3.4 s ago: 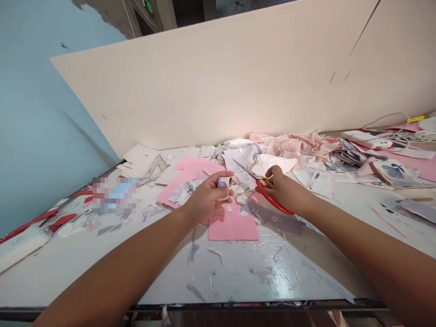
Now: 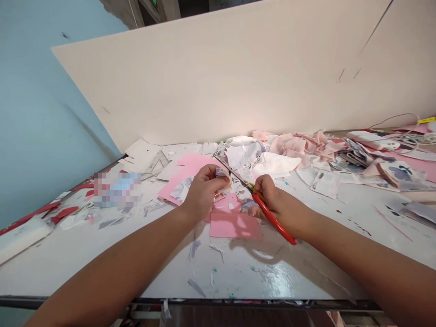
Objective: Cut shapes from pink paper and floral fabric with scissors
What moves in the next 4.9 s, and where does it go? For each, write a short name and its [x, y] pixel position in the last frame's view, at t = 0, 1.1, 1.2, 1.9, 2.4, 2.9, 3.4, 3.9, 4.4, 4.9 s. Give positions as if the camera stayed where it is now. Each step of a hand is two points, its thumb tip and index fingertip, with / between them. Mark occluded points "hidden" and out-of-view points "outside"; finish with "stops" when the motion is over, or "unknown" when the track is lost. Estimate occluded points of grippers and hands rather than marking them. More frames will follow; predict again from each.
red and yellow handled scissors: [255, 194] [256, 194] [256, 194] [256, 194] [255, 195] [255, 196] [255, 196] [256, 196] [257, 195] [262, 187]
small floral fabric piece: [222, 174] [220, 175] [220, 175] [219, 174] [218, 175] [216, 175] [219, 175] [220, 176] [220, 175] [231, 185]
left hand: [227, 183]/[221, 178] [223, 182]/[218, 179] [223, 182]/[218, 178] [222, 183]/[217, 177] [224, 182]/[217, 176] [220, 180]/[213, 174] [223, 183]/[219, 177] [224, 183]/[220, 178] [223, 184]/[219, 179] [235, 184]/[233, 176]
right hand: [249, 209]/[261, 197] [250, 209]/[264, 197] [250, 209]/[264, 197] [250, 208]/[263, 197] [250, 210]/[263, 197] [251, 209]/[263, 196] [254, 207]/[263, 197] [257, 206]/[264, 199] [251, 204]/[264, 198] [263, 194]/[269, 185]

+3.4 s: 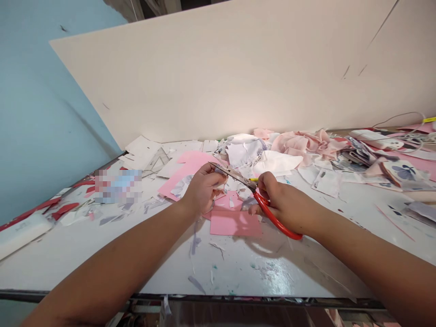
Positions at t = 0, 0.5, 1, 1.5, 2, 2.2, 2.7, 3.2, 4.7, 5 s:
red and yellow handled scissors: [256, 193] [257, 194] [258, 193] [263, 185] stops
small floral fabric piece: [220, 173] [221, 173] [221, 172] [232, 183] [240, 189] [245, 189] [245, 195] [239, 190] [235, 222] [234, 223]
left hand: [224, 180]/[220, 174] [225, 181]/[221, 175] [224, 181]/[220, 176] [236, 182]/[234, 174] [241, 185]/[236, 183] [241, 186]/[237, 187] [233, 195]/[236, 193] [245, 196]/[232, 183] [218, 216]/[215, 212] [218, 215]/[217, 211]
right hand: [255, 205]/[264, 195] [258, 204]/[265, 196] [252, 202]/[265, 196] [264, 192]/[270, 183] [250, 191]/[253, 193] [254, 183]/[255, 185] [255, 182]/[259, 192] [246, 191]/[243, 187] [253, 216]/[255, 214] [252, 215]/[251, 211]

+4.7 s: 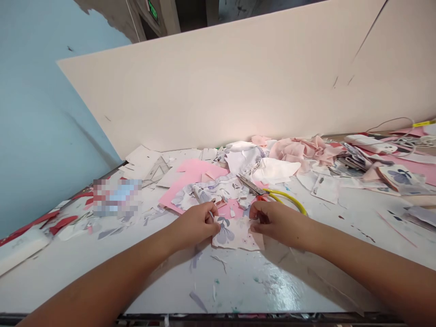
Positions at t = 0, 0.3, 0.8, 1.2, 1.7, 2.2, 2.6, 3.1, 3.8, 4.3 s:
small floral fabric piece: [236, 233] [235, 233] [235, 232] [234, 234] [236, 232] [237, 213] stops
left hand: [218, 226]/[216, 222] [219, 225]/[218, 221] [213, 221]/[213, 216] [215, 231]/[211, 229] [216, 229]/[218, 224] [222, 213]/[216, 215] [221, 214]/[216, 217] [222, 216]/[220, 215] [221, 212]/[219, 213] [220, 214]/[216, 217]
right hand: [254, 226]/[256, 223] [253, 224]/[252, 220] [255, 217]/[256, 216] [250, 235]/[253, 227] [252, 222]/[256, 222] [251, 206]/[258, 204] [248, 211]/[252, 205] [248, 213]/[250, 208] [248, 208]/[249, 210] [249, 205]/[258, 212]

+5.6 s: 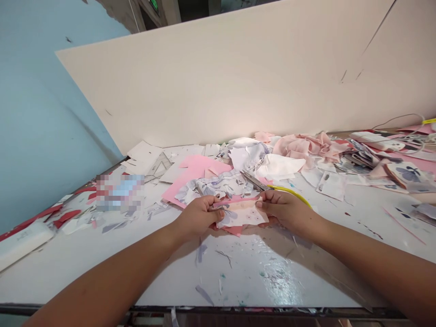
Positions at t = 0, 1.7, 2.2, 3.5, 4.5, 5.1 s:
red and yellow handled scissors: [268, 189] [286, 166] [275, 191] [272, 198] stops
small floral fabric piece: [241, 213] [220, 178] stops
left hand: [228, 212]/[223, 212] [210, 188]/[205, 191] [206, 186]/[201, 186] [209, 190]/[207, 188] stops
right hand: [253, 206]/[264, 207] [282, 191]/[285, 188] [273, 211]/[272, 206] [272, 203]/[275, 216] [273, 202]/[271, 217] [264, 204]/[282, 218]

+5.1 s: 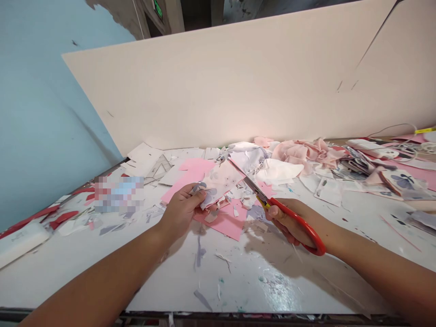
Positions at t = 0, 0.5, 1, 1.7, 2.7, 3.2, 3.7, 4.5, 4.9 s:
small floral fabric piece: [221, 183] [222, 184] [232, 197] [239, 213] [241, 213] [242, 215] [248, 230] [236, 213] [234, 225]
left hand: [207, 191]/[207, 193] [208, 192]/[206, 196] [216, 200]/[216, 198] [229, 215]/[225, 208] [221, 211]/[221, 213] [225, 216]/[219, 212] [228, 222]/[222, 214] [231, 213]/[229, 227] [221, 232]/[231, 232]
right hand: [264, 209]/[281, 222] [262, 206]/[276, 216] [265, 206]/[272, 206] [254, 208]/[259, 214] [255, 208]/[255, 211] [256, 206]/[262, 212] [253, 218]/[259, 222] [258, 202]/[257, 209] [251, 226]/[250, 236]

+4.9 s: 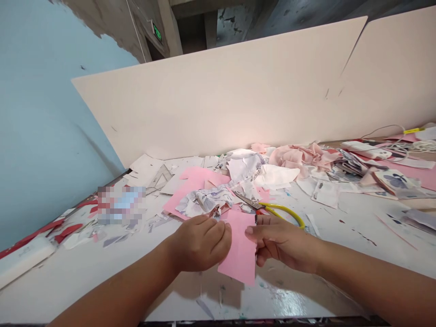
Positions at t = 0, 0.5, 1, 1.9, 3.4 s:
red and yellow handled scissors: [261, 207] [261, 207] [261, 207] [264, 208] [332, 162]
small floral fabric piece: [232, 230] [231, 247] [229, 267] hidden hidden
small pink paper rectangle: [238, 246] [240, 239] [240, 240] [161, 193] hidden
white fabric piece: [276, 176] [276, 176] [276, 176] [276, 176] [288, 172]
left hand: [221, 238]/[230, 238] [231, 219]/[240, 229] [233, 234]/[231, 238] [161, 193]/[152, 196] [284, 184]/[276, 175]
right hand: [247, 230]/[247, 240] [244, 228]/[249, 238] [249, 219]/[257, 229] [282, 221]/[280, 223] [316, 159]/[322, 171]

